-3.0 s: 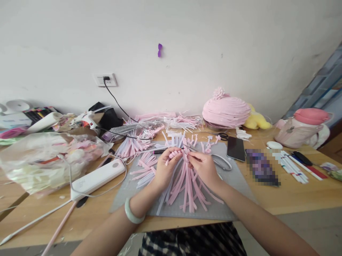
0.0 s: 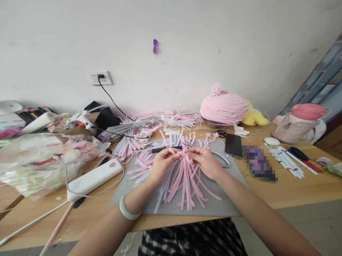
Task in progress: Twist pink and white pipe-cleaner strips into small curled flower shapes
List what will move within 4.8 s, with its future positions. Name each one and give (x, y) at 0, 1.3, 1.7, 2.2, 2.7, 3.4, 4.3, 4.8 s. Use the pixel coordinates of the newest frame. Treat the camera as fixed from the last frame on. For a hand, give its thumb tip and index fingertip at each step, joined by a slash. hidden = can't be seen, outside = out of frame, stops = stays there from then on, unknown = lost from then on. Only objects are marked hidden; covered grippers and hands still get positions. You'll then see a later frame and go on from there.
left hand: (180, 154)/(179, 152) (182, 157)/(182, 157) (184, 157)/(181, 161) (173, 154)/(170, 157) (166, 147)/(165, 146) (179, 158)/(181, 156) (183, 156)/(181, 159) (181, 155)/(179, 156)
right hand: (187, 154)/(186, 153) (184, 160)/(179, 157) (185, 162)/(185, 161) (188, 160)/(188, 162) (187, 156)/(185, 157) (182, 161)/(180, 159) (183, 157)/(181, 155) (186, 154)/(185, 151)

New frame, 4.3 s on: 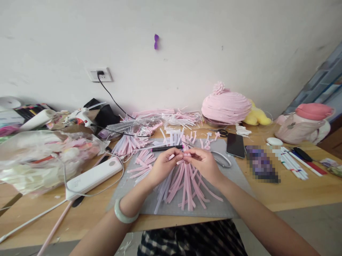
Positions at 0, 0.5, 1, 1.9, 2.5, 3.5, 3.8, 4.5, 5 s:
pale pink pipe-cleaner strip: (184, 155) (185, 152) (185, 154) (185, 157) (184, 163) (184, 162) (185, 162) (184, 159) (185, 156)
left hand: (184, 156)/(183, 159) (182, 154)/(180, 156) (182, 155)/(180, 157) (184, 157)/(183, 158) (186, 165)/(183, 163) (187, 164)/(182, 164) (186, 164)/(180, 165) (184, 162)/(183, 161) (181, 162)/(179, 164)
right hand: (184, 157)/(182, 155) (188, 154)/(186, 150) (186, 156)/(187, 155) (185, 159)/(189, 159) (183, 163)/(185, 166) (185, 162)/(187, 164) (188, 160)/(188, 163) (187, 156)/(187, 160) (189, 152)/(189, 157)

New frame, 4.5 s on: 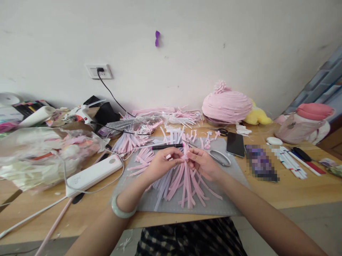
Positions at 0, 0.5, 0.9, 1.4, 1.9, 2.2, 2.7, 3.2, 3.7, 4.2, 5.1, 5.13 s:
pale pink pipe-cleaner strip: (184, 157) (185, 154) (183, 148) (178, 151) (188, 153) (184, 162) (187, 159) (184, 153) (187, 157) (189, 158) (194, 153) (191, 150)
left hand: (185, 160)/(183, 159) (182, 160)/(179, 162) (182, 152)/(180, 145) (180, 150)/(178, 150) (177, 165)/(188, 167) (183, 153)/(184, 161) (189, 164)/(188, 165) (175, 153)/(175, 156) (185, 158)/(183, 164) (190, 169)/(183, 172) (187, 164)/(182, 174) (185, 162)/(180, 172)
right hand: (187, 154)/(188, 158) (189, 151)/(190, 155) (187, 153)/(189, 154) (184, 158)/(186, 159) (194, 146)/(196, 148) (189, 150)/(190, 151) (189, 149)/(189, 150) (187, 149)/(188, 152) (190, 147)/(191, 151) (191, 147)/(192, 150) (202, 140)/(205, 142) (203, 140)/(206, 141)

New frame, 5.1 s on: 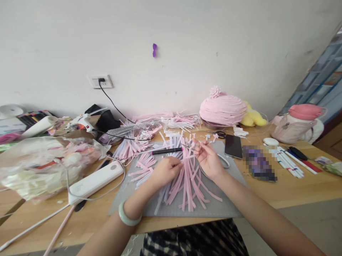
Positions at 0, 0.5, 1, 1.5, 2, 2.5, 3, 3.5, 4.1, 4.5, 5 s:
pale pink pipe-cleaner strip: (190, 153) (160, 148) (174, 154) (167, 146) (174, 141) (181, 144) (189, 152) (179, 156) (195, 166) (173, 157) (194, 168)
left hand: (184, 165)/(180, 175) (162, 149)/(163, 156) (171, 154)/(171, 158) (149, 148)/(153, 147) (172, 151)/(173, 151) (173, 149)/(170, 157) (176, 159)/(172, 164) (174, 161)/(172, 165) (178, 163)/(174, 169) (168, 153)/(167, 155) (178, 163)/(178, 169)
right hand: (200, 143)/(203, 144) (208, 139)/(212, 130) (177, 155)/(175, 158) (176, 153)/(174, 156) (176, 154)/(173, 157) (174, 156)/(172, 157) (177, 160)/(182, 164) (181, 159)/(182, 164) (181, 155)/(184, 161) (180, 160)/(183, 170) (186, 151)/(188, 159)

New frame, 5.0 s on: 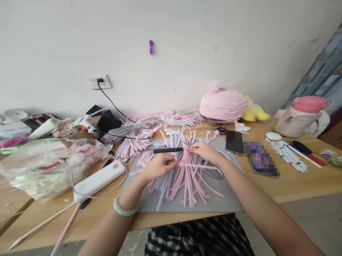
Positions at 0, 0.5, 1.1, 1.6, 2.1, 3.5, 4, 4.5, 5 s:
pale pink pipe-cleaner strip: (194, 166) (179, 150) (176, 148) (186, 153) (193, 157) (190, 160) (185, 153) (184, 147) (173, 143)
left hand: (179, 161)/(179, 167) (172, 150)/(175, 152) (167, 147)/(169, 151) (175, 158)/(173, 165) (178, 157)/(177, 164) (177, 160)/(174, 167) (170, 153)/(169, 159) (171, 151)/(169, 156) (154, 148)/(153, 151)
right hand: (186, 149)/(189, 156) (184, 157)/(186, 162) (184, 158)/(187, 165) (188, 151)/(191, 155) (184, 155)/(186, 158) (190, 156)/(188, 158) (190, 152)/(186, 154) (190, 147)/(190, 150) (199, 137)/(197, 138)

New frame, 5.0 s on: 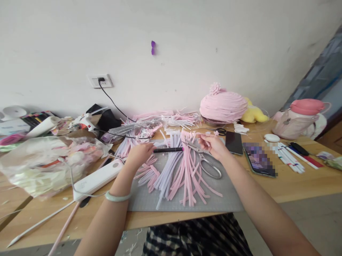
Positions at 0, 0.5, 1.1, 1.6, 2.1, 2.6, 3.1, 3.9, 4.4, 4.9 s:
pale pink pipe-cleaner strip: (174, 143) (182, 151) (177, 148) (181, 148) (177, 147) (178, 149) (178, 151) (177, 153) (180, 152) (179, 150)
left hand: (155, 147)/(153, 151) (169, 156)/(179, 149) (171, 145)/(172, 149) (170, 145)/(170, 147) (172, 147)/(175, 146) (175, 149)/(178, 147) (180, 152)/(176, 151) (180, 155)/(172, 156) (179, 155)/(178, 154) (175, 153)/(175, 152)
right hand: (199, 137)/(197, 138) (187, 152)/(186, 154) (187, 148)/(185, 149) (185, 152)/(183, 147) (185, 148)/(184, 147) (182, 152)/(183, 153) (186, 147)/(183, 146) (183, 152)/(178, 150) (181, 150)/(177, 151) (183, 148)/(180, 148)

